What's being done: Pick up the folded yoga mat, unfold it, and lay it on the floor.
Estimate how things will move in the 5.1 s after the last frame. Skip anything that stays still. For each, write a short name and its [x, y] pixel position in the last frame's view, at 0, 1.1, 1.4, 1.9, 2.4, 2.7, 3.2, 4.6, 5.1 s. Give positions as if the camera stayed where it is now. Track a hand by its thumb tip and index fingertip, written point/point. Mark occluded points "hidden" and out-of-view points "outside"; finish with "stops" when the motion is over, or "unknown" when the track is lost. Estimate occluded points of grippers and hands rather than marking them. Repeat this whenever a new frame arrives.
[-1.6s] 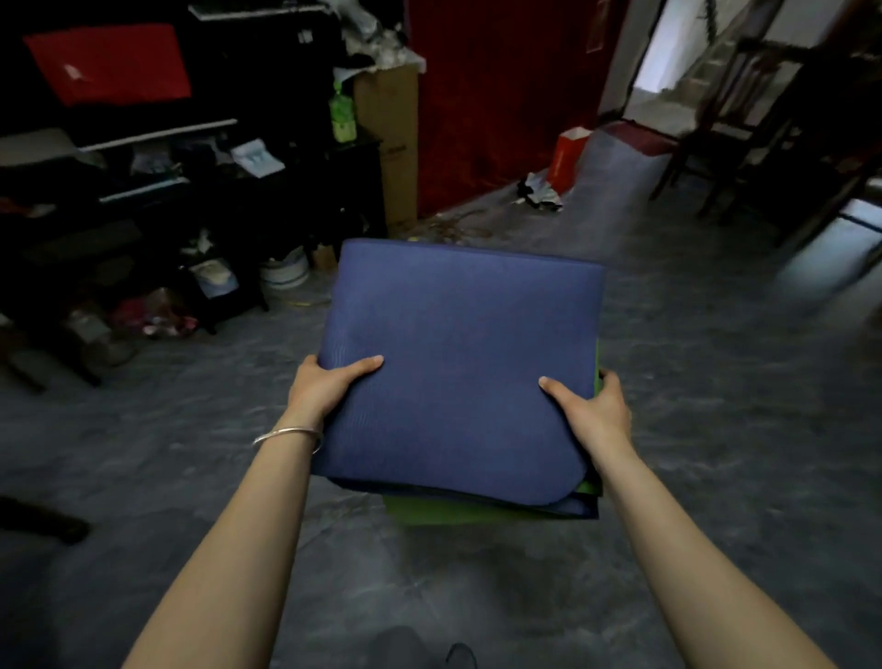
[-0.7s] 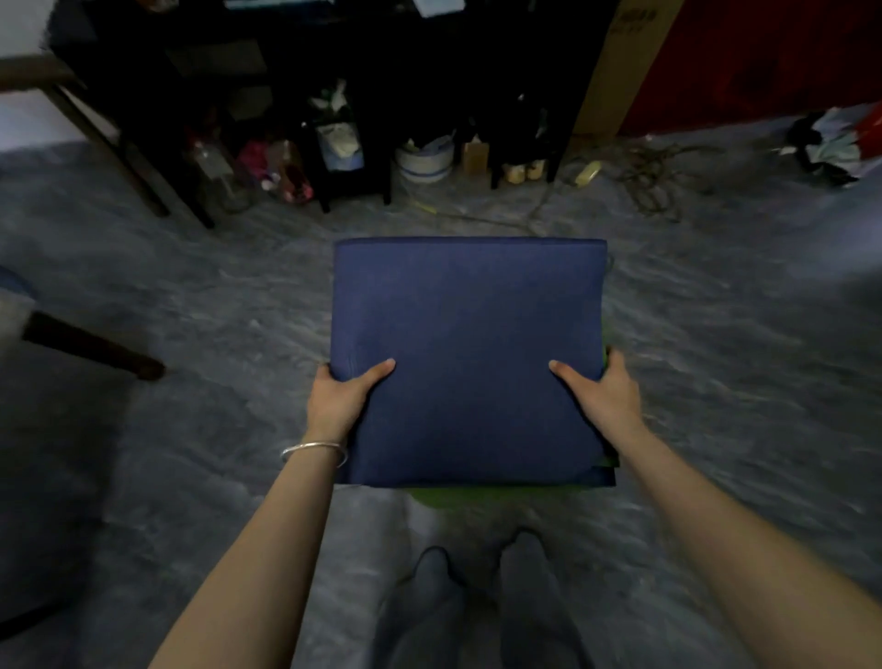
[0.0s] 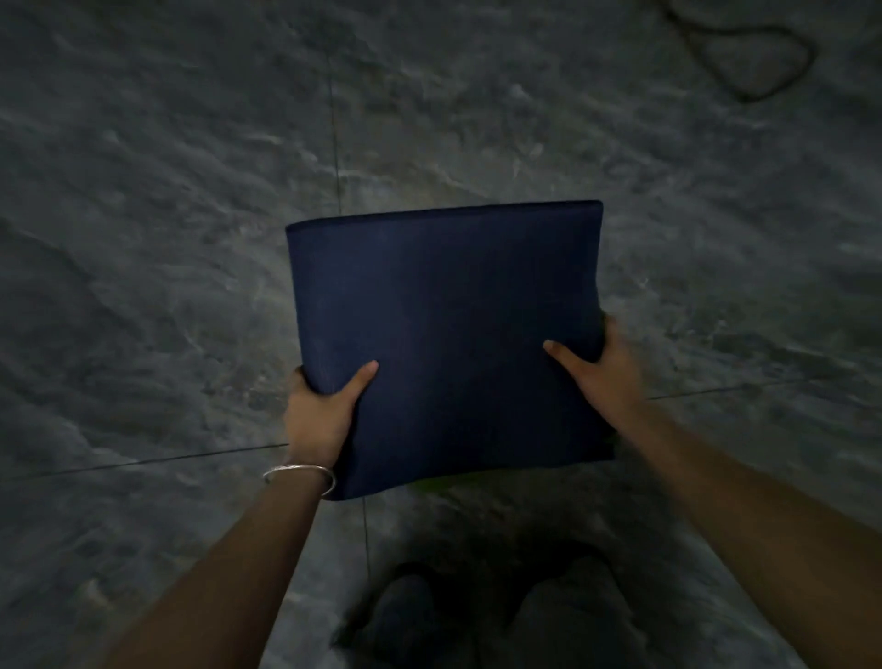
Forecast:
blue and green yoga mat: [452, 345] [438, 356] [461, 329] outside hidden hidden hidden outside outside
left hand: [377, 360]/[332, 365] [532, 415]/[471, 322] outside/[633, 231] unknown
right hand: [544, 339]/[584, 314] [538, 347]/[556, 313] [708, 256]/[712, 198] unknown

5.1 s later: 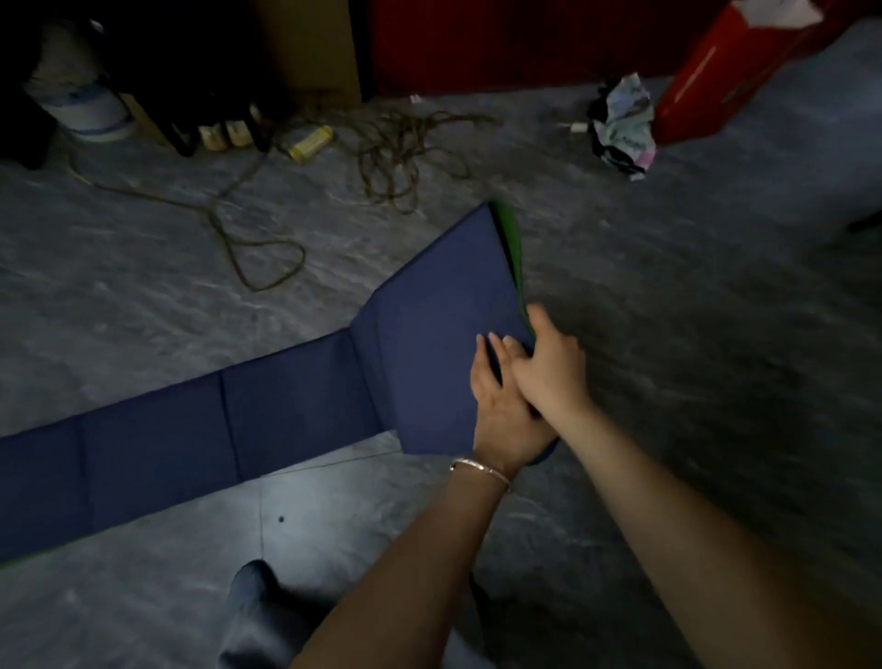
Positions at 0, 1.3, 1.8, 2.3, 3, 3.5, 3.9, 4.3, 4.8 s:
blue and green yoga mat: [276, 411] [420, 441] [414, 431] [283, 464] [283, 464] [283, 464] [283, 464] [254, 475] [194, 487]
right hand: [517, 334]/[532, 307] [638, 442]/[648, 428] [638, 451]/[654, 425] [558, 449]/[569, 417] [283, 500]/[287, 465] [246, 516]/[247, 484] [269, 512]/[272, 479] [266, 512]/[271, 494] [245, 444]/[248, 442]

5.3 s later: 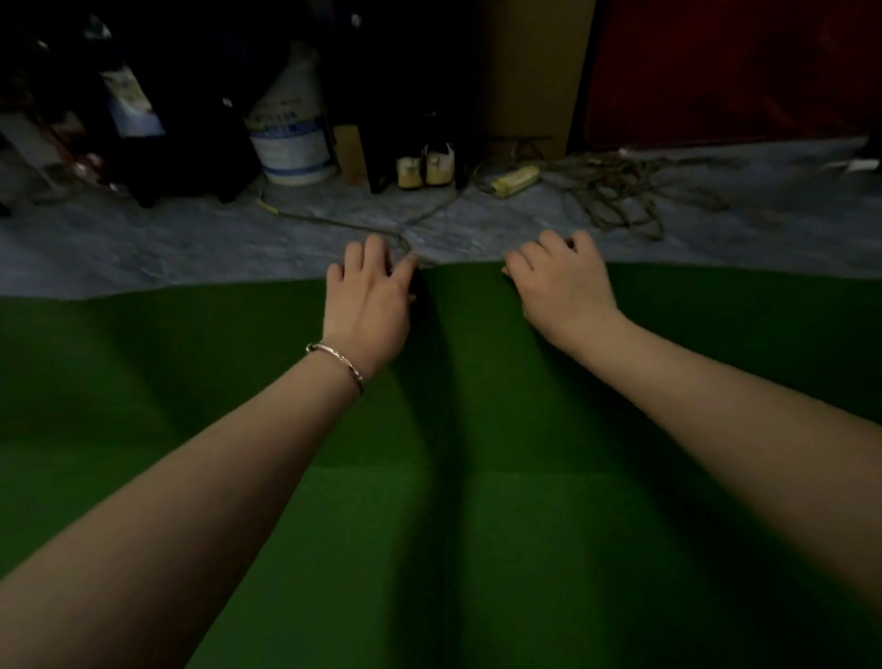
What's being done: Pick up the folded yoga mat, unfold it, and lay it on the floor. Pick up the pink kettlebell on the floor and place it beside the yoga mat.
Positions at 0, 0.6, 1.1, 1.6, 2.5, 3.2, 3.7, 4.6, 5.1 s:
blue and green yoga mat: [510, 462] [476, 471] [525, 489] stops
left hand: [407, 291]/[407, 251] [431, 377]/[414, 323] [418, 382]/[385, 325] [380, 507]/[343, 460] [369, 576]/[341, 520] [429, 572]/[395, 508] [390, 584]/[367, 524] [285, 441]/[258, 381] unknown
right hand: [522, 275]/[527, 271] [506, 362]/[516, 315] [519, 369]/[538, 316] [604, 512]/[628, 463] [609, 578]/[636, 532] [547, 565]/[566, 509] [611, 576]/[618, 527] [579, 439]/[587, 364] unknown

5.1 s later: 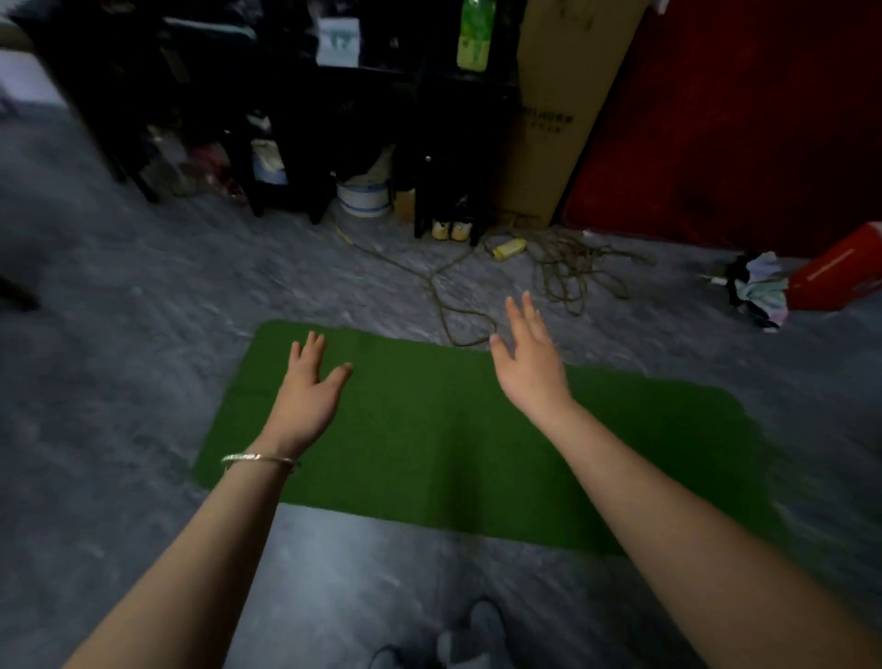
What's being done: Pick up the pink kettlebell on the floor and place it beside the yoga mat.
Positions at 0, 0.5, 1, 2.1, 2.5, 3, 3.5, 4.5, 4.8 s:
left hand: [345, 358]/[318, 324] outside unknown
right hand: [490, 328]/[508, 288] [347, 211]/[365, 128] unknown

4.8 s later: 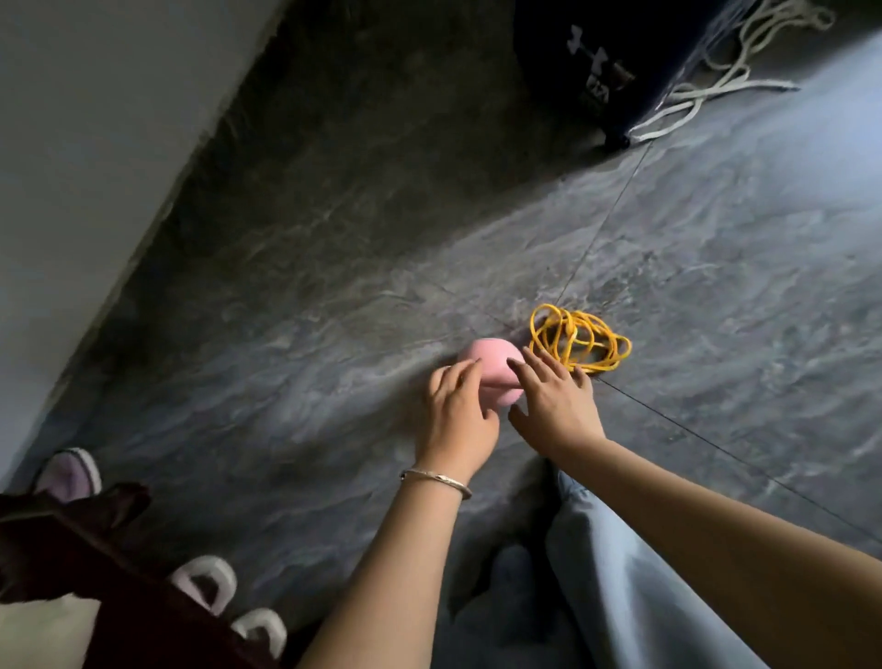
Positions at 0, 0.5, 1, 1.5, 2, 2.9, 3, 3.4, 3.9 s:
pink kettlebell: [491, 372] [490, 367] [520, 379] hidden hidden hidden hidden hidden hidden
left hand: [484, 404]/[480, 356] [483, 386]/[486, 373] [550, 423]/[535, 387] unknown
right hand: [512, 403]/[509, 358] [502, 390]/[502, 376] [561, 425]/[554, 387] unknown

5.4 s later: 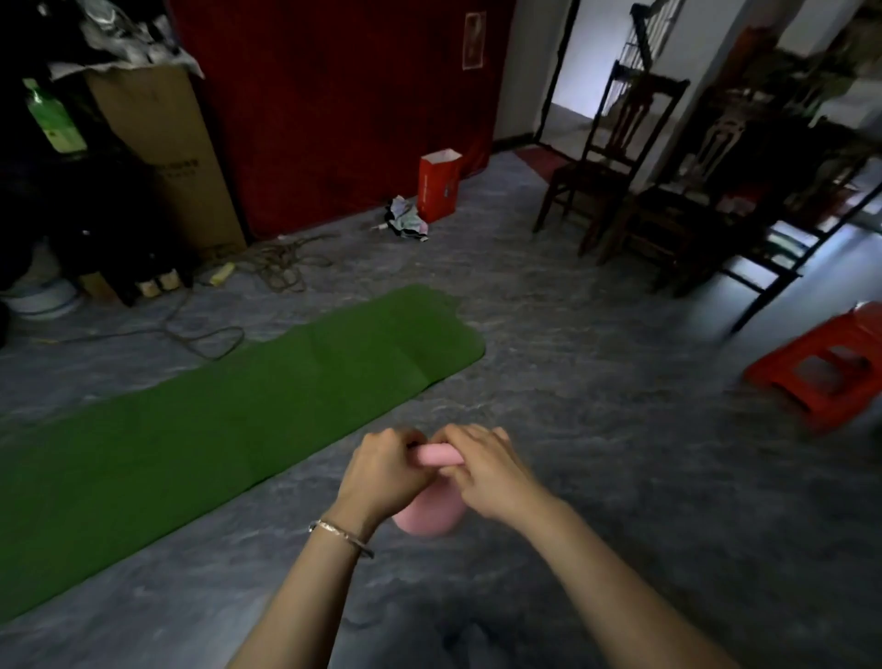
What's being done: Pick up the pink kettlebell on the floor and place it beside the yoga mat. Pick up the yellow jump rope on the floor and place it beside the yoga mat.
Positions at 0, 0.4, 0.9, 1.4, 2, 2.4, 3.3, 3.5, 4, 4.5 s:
pink kettlebell: [431, 497] [523, 366] [525, 296] [502, 320] [484, 362] [484, 366] [481, 364] [481, 364] hidden hidden
left hand: [442, 458]/[439, 446] [523, 339]/[515, 340] [521, 299]/[520, 294] [502, 327]/[500, 322] [485, 369]/[484, 366] [485, 372]/[485, 369] [482, 310]/[468, 304] [472, 272]/[453, 269] [391, 273]/[352, 258] outside
right hand: [455, 454]/[441, 434] [527, 343]/[516, 332] [534, 295]/[523, 288] [514, 322]/[502, 316] [497, 365]/[485, 360] [496, 368]/[486, 364] [494, 313]/[484, 302] [486, 270]/[474, 256] [394, 257]/[366, 230] [14, 473]/outside

